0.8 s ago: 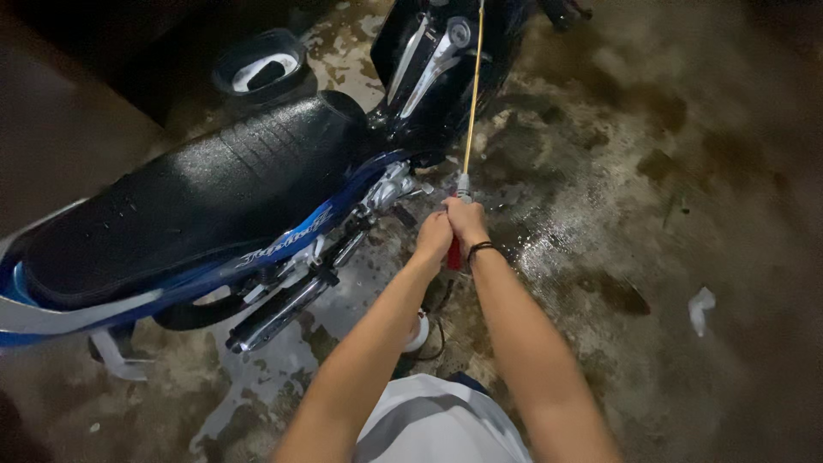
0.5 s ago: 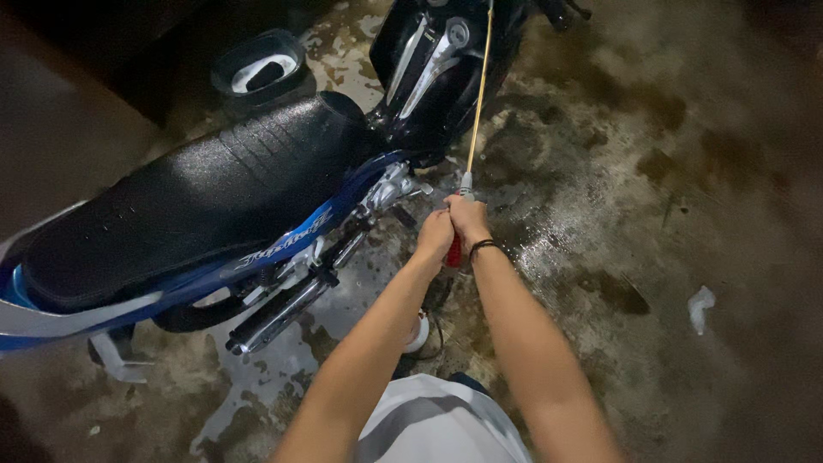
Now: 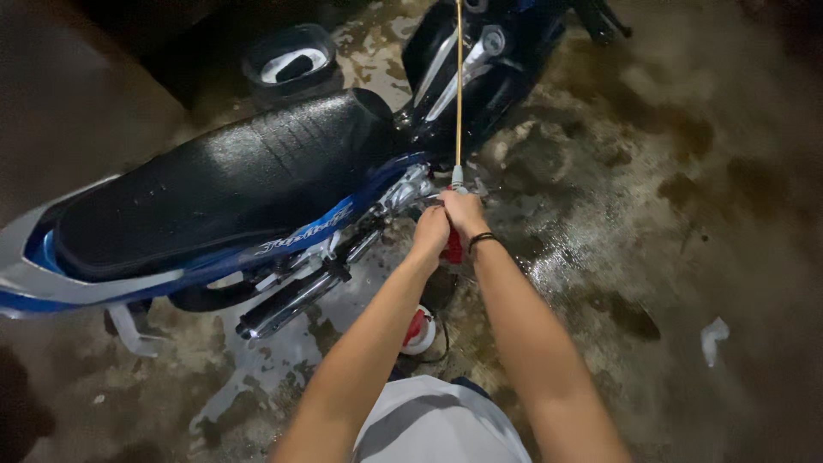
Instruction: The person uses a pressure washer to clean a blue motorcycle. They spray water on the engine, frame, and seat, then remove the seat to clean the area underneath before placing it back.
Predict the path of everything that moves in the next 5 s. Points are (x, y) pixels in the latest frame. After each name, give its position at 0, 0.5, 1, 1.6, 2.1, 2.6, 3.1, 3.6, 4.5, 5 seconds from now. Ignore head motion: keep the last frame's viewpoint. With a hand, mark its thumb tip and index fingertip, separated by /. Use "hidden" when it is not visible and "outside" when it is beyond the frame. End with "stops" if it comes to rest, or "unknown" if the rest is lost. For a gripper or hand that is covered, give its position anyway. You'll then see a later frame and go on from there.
brass spray wand with red grip: (459, 135) (435, 131) (425, 131) (467, 129) (495, 155) (462, 248) (453, 311) (468, 302) (453, 310) (461, 307)
white sprayer tank with red pump handle: (415, 331) (415, 331) (415, 331) (415, 331) (415, 331) (415, 331) (429, 293) (436, 303) (442, 296) (440, 307)
left hand: (441, 210)/(453, 214) (425, 205)/(440, 209) (421, 205)/(433, 208) (446, 205)/(457, 209) (467, 220)/(476, 221) (438, 306)/(435, 308) (435, 321)/(427, 312) (440, 344)/(434, 340) (449, 339)/(441, 340) (449, 348)/(436, 349)
right hand: (444, 195)/(449, 202) (423, 192)/(428, 198) (417, 192)/(419, 195) (447, 189)/(449, 195) (469, 205)/(469, 218) (457, 291)/(459, 305) (451, 339)/(457, 348) (464, 336)/(468, 341) (455, 344)/(459, 356) (462, 335)/(464, 346)

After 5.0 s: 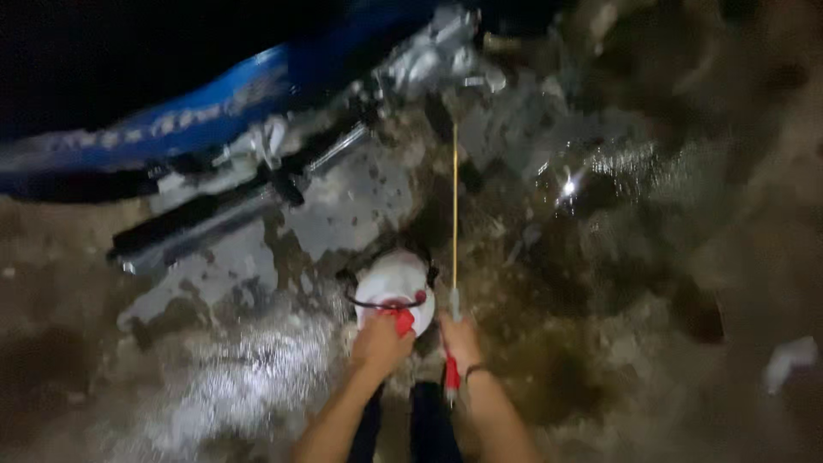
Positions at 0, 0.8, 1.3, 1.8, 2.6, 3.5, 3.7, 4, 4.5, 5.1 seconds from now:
brass spray wand with red grip: (455, 268) (442, 259) (448, 201) (449, 247) (389, 252) (405, 252) (384, 245) (330, 253) (183, 300) (32, 373)
white sprayer tank with red pump handle: (395, 296) (403, 274) (407, 216) (303, 456) hidden hidden hidden hidden hidden hidden
left hand: (411, 336)/(395, 328) (407, 333)/(395, 332) (405, 285)/(395, 283) (386, 352)/(378, 327) outside outside outside outside outside outside
right hand: (445, 308)/(444, 322) (435, 308)/(436, 319) (444, 266)/(450, 276) (439, 302)/(436, 318) (371, 298)/(370, 309) (362, 297)/(368, 300) (343, 291)/(345, 298) (300, 304)/(299, 321) (161, 346)/(155, 356) (8, 422)/(17, 435)

